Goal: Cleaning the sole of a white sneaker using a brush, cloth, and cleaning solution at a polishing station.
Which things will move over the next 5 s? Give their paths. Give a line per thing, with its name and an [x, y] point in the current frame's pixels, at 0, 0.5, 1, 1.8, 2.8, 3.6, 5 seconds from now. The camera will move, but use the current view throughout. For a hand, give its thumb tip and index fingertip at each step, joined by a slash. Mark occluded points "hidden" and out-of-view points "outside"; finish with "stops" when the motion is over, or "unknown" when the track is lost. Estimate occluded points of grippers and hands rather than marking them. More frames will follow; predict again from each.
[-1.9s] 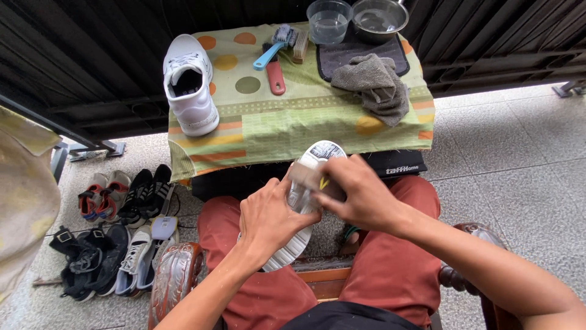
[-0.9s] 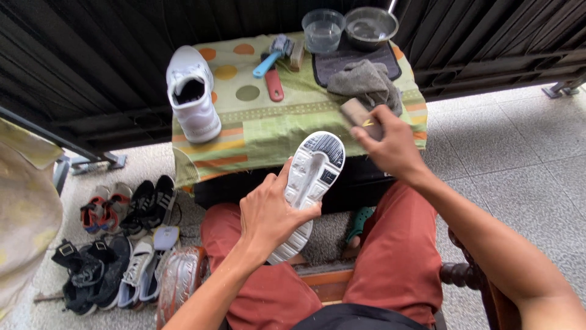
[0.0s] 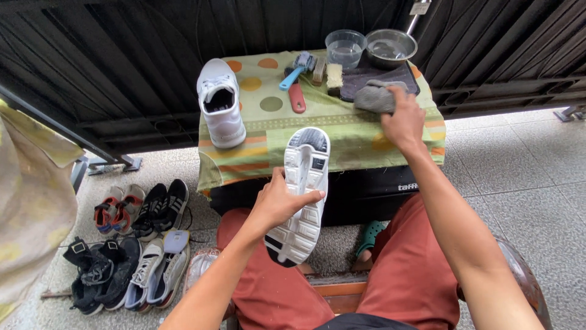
white sneaker with black sole patches: [299, 197] [299, 205] [302, 199] [300, 198] [296, 154] [297, 198] [281, 193]
crumpled gray cloth: [378, 98] [307, 150] [314, 157] [335, 143] [319, 151] [334, 149] [326, 183]
left hand: [325, 194]/[288, 174] [328, 202]/[285, 174] [331, 204]/[281, 163] [328, 207]/[278, 163] [305, 181]/[270, 136] [301, 158]/[295, 162] [272, 146]/[261, 140]
right hand: [386, 115]/[389, 90] [307, 158]/[315, 146] [313, 160]/[324, 152] [329, 151]/[343, 145] [302, 180]/[308, 150] [321, 158]/[325, 144] [329, 205]/[316, 185]

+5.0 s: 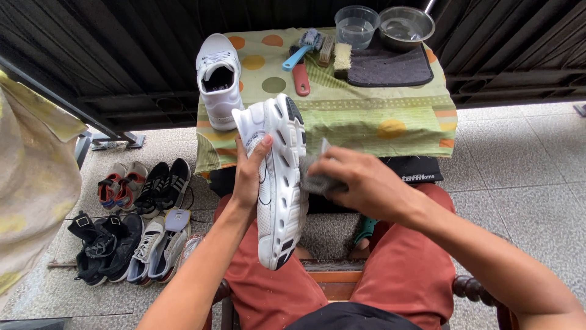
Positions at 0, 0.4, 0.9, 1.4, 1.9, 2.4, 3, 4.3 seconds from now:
white sneaker with black sole patches: [277, 181] [298, 194] [287, 194] [278, 189] [287, 195] [281, 192] [289, 193] [298, 199]
crumpled gray cloth: [322, 174] [350, 134] [332, 150] [324, 186] [337, 147] [322, 191] [342, 157] [352, 143]
left hand: [268, 132]/[258, 124] [294, 144]/[283, 127] [289, 130]/[313, 133] [277, 130]/[291, 129] [294, 138]/[312, 140] [282, 135]/[297, 128] [282, 139]/[302, 129] [300, 135]/[313, 128]
right hand: [327, 195]/[314, 175] [344, 144]/[340, 127] [342, 164]/[316, 138] [328, 208]/[307, 203] [338, 158]/[324, 149] [333, 202]/[310, 196] [335, 183]/[312, 169] [344, 155]/[333, 143]

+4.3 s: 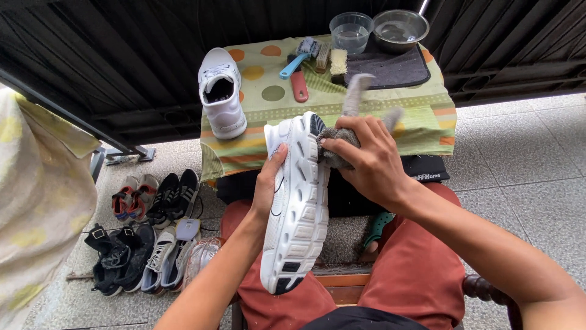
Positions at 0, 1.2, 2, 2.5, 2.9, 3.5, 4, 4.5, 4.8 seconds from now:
white sneaker with black sole patches: [296, 201] [239, 168] [267, 132] [339, 155] [290, 152] [290, 152] [292, 156] [303, 165] [299, 163]
wooden block brush with pale bristles: [338, 65] [338, 65] [338, 65] [338, 65] [338, 65] [348, 51] [419, 0] [397, 26] [390, 31]
crumpled gray cloth: [344, 144] [343, 153] [376, 98] stops
left hand: [295, 139]/[307, 131] [185, 132]/[209, 112] [161, 162]/[196, 132] [340, 188]/[332, 128] [288, 148]/[302, 139] [277, 132]/[295, 127] [276, 132]/[303, 131] [285, 141]/[312, 139] [281, 136]/[312, 138]
right hand: [341, 156]/[328, 145] [342, 129]/[357, 122] [320, 173]/[312, 93] [384, 156]/[312, 131] [341, 58]/[338, 12] [345, 50]/[359, 55] outside [408, 22]/[397, 20] [402, 26]/[390, 24]

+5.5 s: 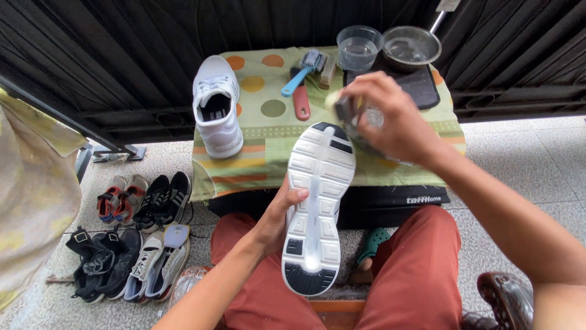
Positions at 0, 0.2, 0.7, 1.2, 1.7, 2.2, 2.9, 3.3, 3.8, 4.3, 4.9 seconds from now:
white sneaker with black sole patches: [317, 207] [323, 220] [321, 243] [325, 245] [331, 248] [333, 248] [333, 243] [330, 238] [330, 235] stops
wooden block brush with pale bristles: [344, 107] [348, 139] [342, 210] [353, 192] [364, 176] [353, 195] [369, 172] [361, 185] [361, 172] [331, 215] [335, 216]
left hand: [310, 189]/[314, 161] [321, 211]/[312, 165] [330, 247]/[320, 189] [334, 249]/[330, 196] [340, 250]/[332, 198] [340, 264]/[333, 197] [336, 251]/[324, 215] [330, 244]/[329, 202] [329, 253]/[322, 191] stops
right hand: [363, 117]/[341, 93] [353, 164]/[331, 133] [335, 246]/[338, 198] [342, 219]/[351, 174] [353, 201]/[363, 160] [345, 227]/[354, 173] [353, 198]/[368, 151] [345, 211]/[360, 161] [349, 197]/[366, 152] [322, 253]/[325, 199] [326, 252]/[330, 198]

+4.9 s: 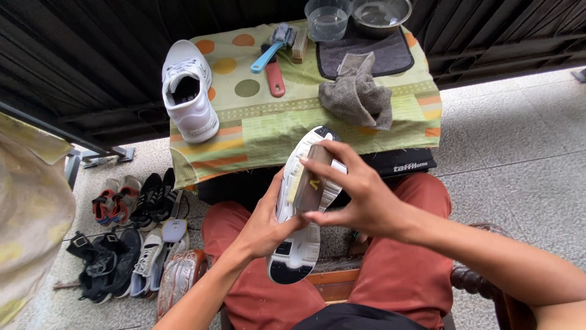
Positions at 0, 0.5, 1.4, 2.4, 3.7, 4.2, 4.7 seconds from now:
wooden block brush with pale bristles: [309, 182] [328, 153] [320, 165] [312, 179] [350, 123] [347, 127] [337, 140]
left hand: [311, 218]/[298, 158] [312, 220]/[300, 163] [315, 220]/[301, 161] [309, 219]/[298, 165] [313, 225]/[302, 169] [313, 224]/[301, 166] [309, 220]/[297, 163]
right hand: [304, 218]/[301, 163] [316, 180]/[325, 132] [309, 192]/[318, 143] [313, 213]/[309, 160] [339, 144]/[353, 99] [337, 151]/[347, 102] [328, 168]/[334, 116]

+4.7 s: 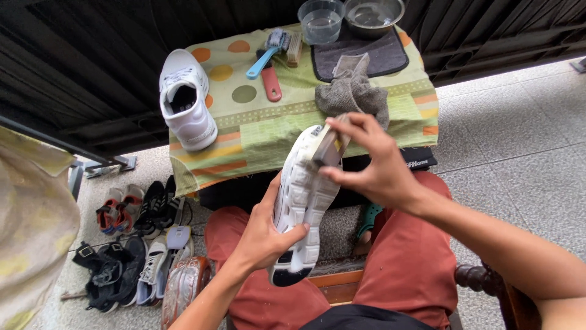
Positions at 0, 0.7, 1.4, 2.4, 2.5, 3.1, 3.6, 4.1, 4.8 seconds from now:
white sneaker with black sole patches: [305, 205] [305, 205] [304, 208] [291, 186] [292, 190] [299, 200] [307, 214] [309, 210] [300, 204]
wooden block brush with pale bristles: [331, 144] [344, 129] [378, 23] outside outside [296, 155] [315, 142] [307, 167] [306, 179]
left hand: [307, 225]/[293, 168] [305, 227]/[295, 164] [305, 225]/[291, 166] [286, 199]/[285, 166] [293, 206]/[285, 174] [292, 218]/[289, 175] [308, 227]/[302, 178] [310, 232]/[302, 185] [301, 223]/[287, 170]
right hand: [324, 172]/[328, 120] [333, 158]/[343, 108] [365, 45]/outside outside outside [293, 187]/[290, 141] [312, 170]/[314, 130] [305, 197]/[298, 154] [306, 208]/[294, 172]

